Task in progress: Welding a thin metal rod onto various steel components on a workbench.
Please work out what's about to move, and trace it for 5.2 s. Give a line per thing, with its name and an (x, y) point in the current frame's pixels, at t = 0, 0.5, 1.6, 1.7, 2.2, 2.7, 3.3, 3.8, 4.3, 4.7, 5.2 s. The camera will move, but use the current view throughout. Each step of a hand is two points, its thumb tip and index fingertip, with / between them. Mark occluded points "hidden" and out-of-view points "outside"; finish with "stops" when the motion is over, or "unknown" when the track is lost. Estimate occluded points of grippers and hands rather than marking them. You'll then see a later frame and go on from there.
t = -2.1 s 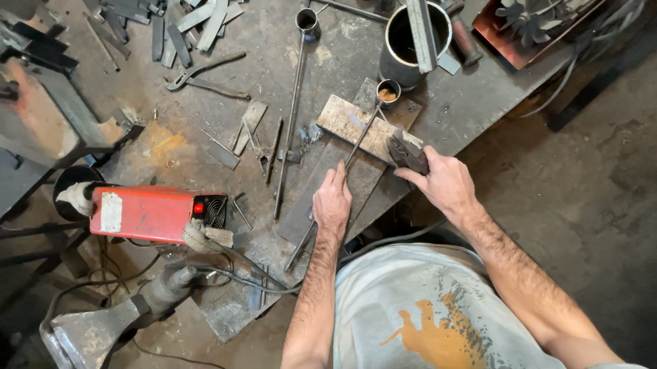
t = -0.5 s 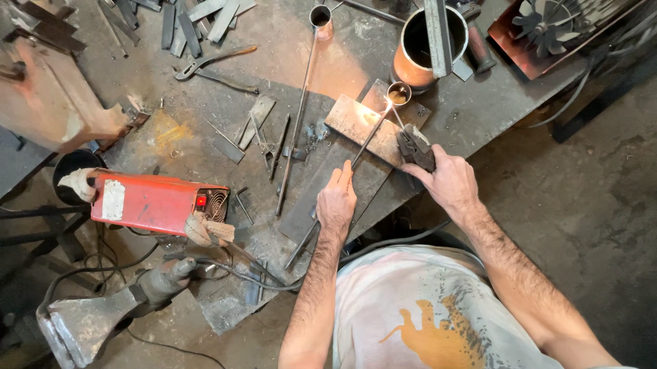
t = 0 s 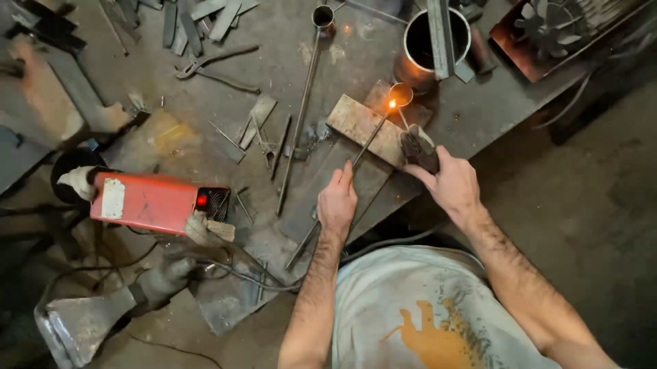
black electrode holder with welding electrode: (419, 150) (417, 152) (413, 152) (413, 152) (414, 150) (414, 147) (432, 147) (422, 149) (418, 152) (415, 147) (441, 162)
right hand: (409, 168)/(434, 160) (407, 169)/(432, 164) (402, 170)/(427, 162) (402, 169)/(426, 161) (402, 167)/(428, 161) (403, 164)/(426, 155) (417, 161)/(431, 144) (409, 164)/(425, 154) (405, 165)/(425, 154) (403, 164)/(419, 151) (427, 179)/(439, 153)

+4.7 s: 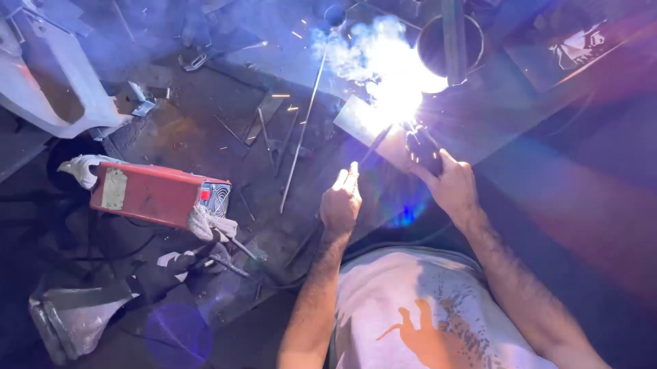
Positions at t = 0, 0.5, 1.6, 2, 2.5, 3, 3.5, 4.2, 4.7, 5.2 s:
thin metal rod with small steel cup end: (361, 163) (362, 162) (363, 160) (362, 161) (363, 159) (365, 158) (363, 157) (356, 174) (354, 173) (349, 171)
black electrode holder with welding electrode: (424, 151) (449, 166) (469, 203) (470, 205) (475, 208) (486, 217) (489, 222) (469, 200) (431, 186) (419, 183)
left hand: (355, 179)/(355, 163) (356, 182)/(355, 163) (354, 181)/(355, 163) (354, 180)/(355, 164) (355, 180)/(354, 164) (351, 186)/(345, 186) (345, 186)/(341, 186) (335, 205)/(346, 212) (336, 202)/(340, 214) (334, 197)/(334, 202)
right hand: (412, 167)/(428, 154) (435, 183)/(448, 157) (453, 217)/(462, 204) (454, 219)/(463, 207) (458, 221)/(466, 210) (472, 228)/(474, 224) (473, 233)/(474, 228) (456, 214)/(467, 195) (424, 205)/(437, 188) (410, 202)/(434, 190)

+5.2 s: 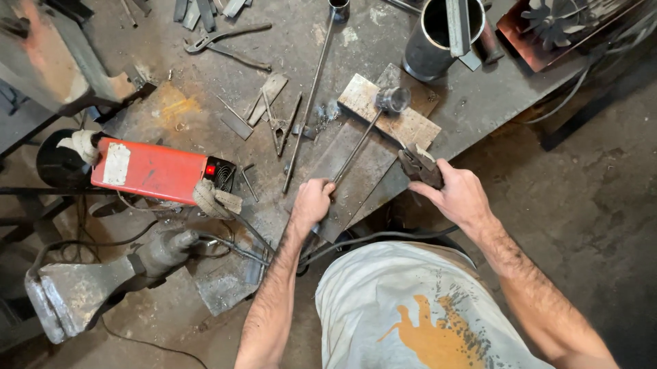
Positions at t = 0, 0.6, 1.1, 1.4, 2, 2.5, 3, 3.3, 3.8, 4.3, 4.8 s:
black electrode holder with welding electrode: (422, 169) (411, 154) (407, 148) (405, 146) (403, 146) (404, 147) (404, 146) (406, 150) (401, 152) (402, 148) (403, 146)
right hand: (413, 188)/(437, 177) (403, 173)/(430, 164) (400, 167)/(426, 156) (398, 166)/(424, 155) (398, 167)/(423, 143) (397, 165)/(422, 151) (397, 164)/(424, 150) (399, 166)/(423, 151) (396, 171)/(418, 150) (396, 167)/(424, 154) (397, 166)/(427, 155)

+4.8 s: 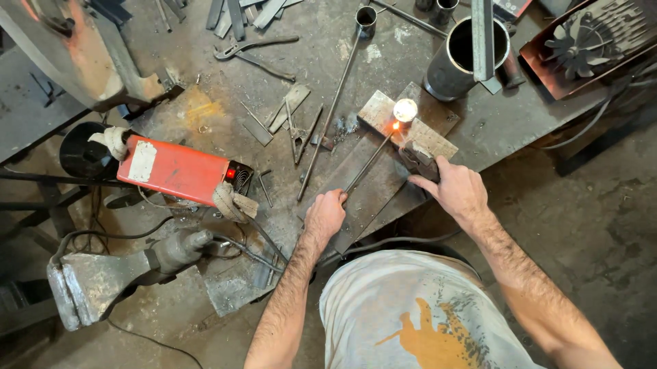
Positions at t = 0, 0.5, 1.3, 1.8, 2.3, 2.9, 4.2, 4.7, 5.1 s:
thin metal rod with small steel cup end: (366, 165) (365, 164) (367, 166) (367, 181) (362, 174) (357, 179) (356, 176) stops
black electrode holder with welding electrode: (419, 162) (415, 162) (428, 205) (468, 193) (452, 191) (420, 169) (416, 169) (416, 167) (415, 163)
left hand: (344, 196)/(341, 198) (345, 195)/(342, 197) (347, 198)/(347, 202) (353, 211)/(356, 214) (348, 199)/(346, 204) (348, 197)/(343, 197) (360, 183)/(364, 168) stops
right hand: (411, 180)/(442, 172) (417, 173)/(428, 169) (417, 232)/(431, 203) (459, 212)/(469, 182) (447, 209)/(459, 193) (421, 178)/(434, 170) (414, 179)/(430, 168) (414, 177)/(431, 167) (415, 176)/(431, 162)

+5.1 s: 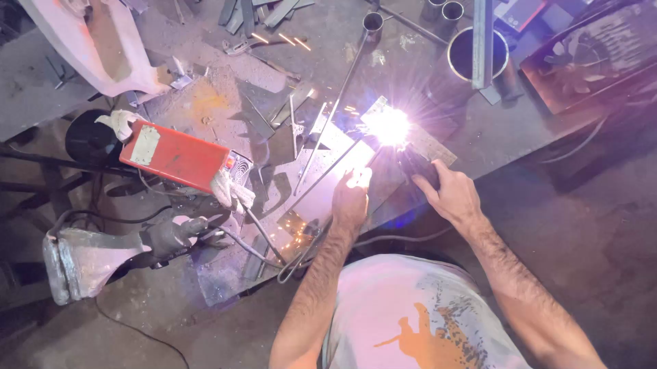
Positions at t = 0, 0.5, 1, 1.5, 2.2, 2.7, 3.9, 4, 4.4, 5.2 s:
black electrode holder with welding electrode: (418, 166) (421, 165) (431, 163) (507, 225) (453, 205) (449, 200) (416, 172) (416, 171) stops
right hand: (417, 179)/(433, 166) (417, 173)/(432, 168) (437, 163)/(431, 173) (502, 226)/(490, 232) (455, 200)/(448, 217) (445, 206)/(443, 215) (406, 185)/(433, 180) (406, 185)/(434, 180) (406, 184)/(432, 179) (409, 180)/(430, 174)

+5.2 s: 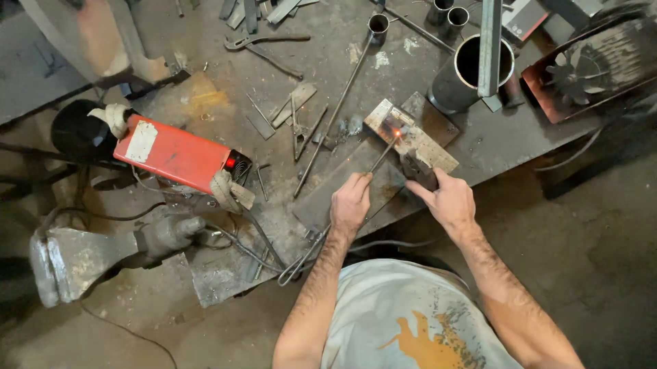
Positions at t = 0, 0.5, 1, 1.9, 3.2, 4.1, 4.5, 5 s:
black electrode holder with welding electrode: (418, 171) (423, 170) (486, 223) (447, 204) (453, 209) (445, 201) stops
right hand: (409, 184)/(429, 179) (412, 181)/(425, 177) (467, 233)/(470, 227) (437, 213)/(446, 209) (466, 198)/(445, 218) (439, 211)/(438, 219) (435, 211)/(440, 203) (434, 210)/(440, 206)

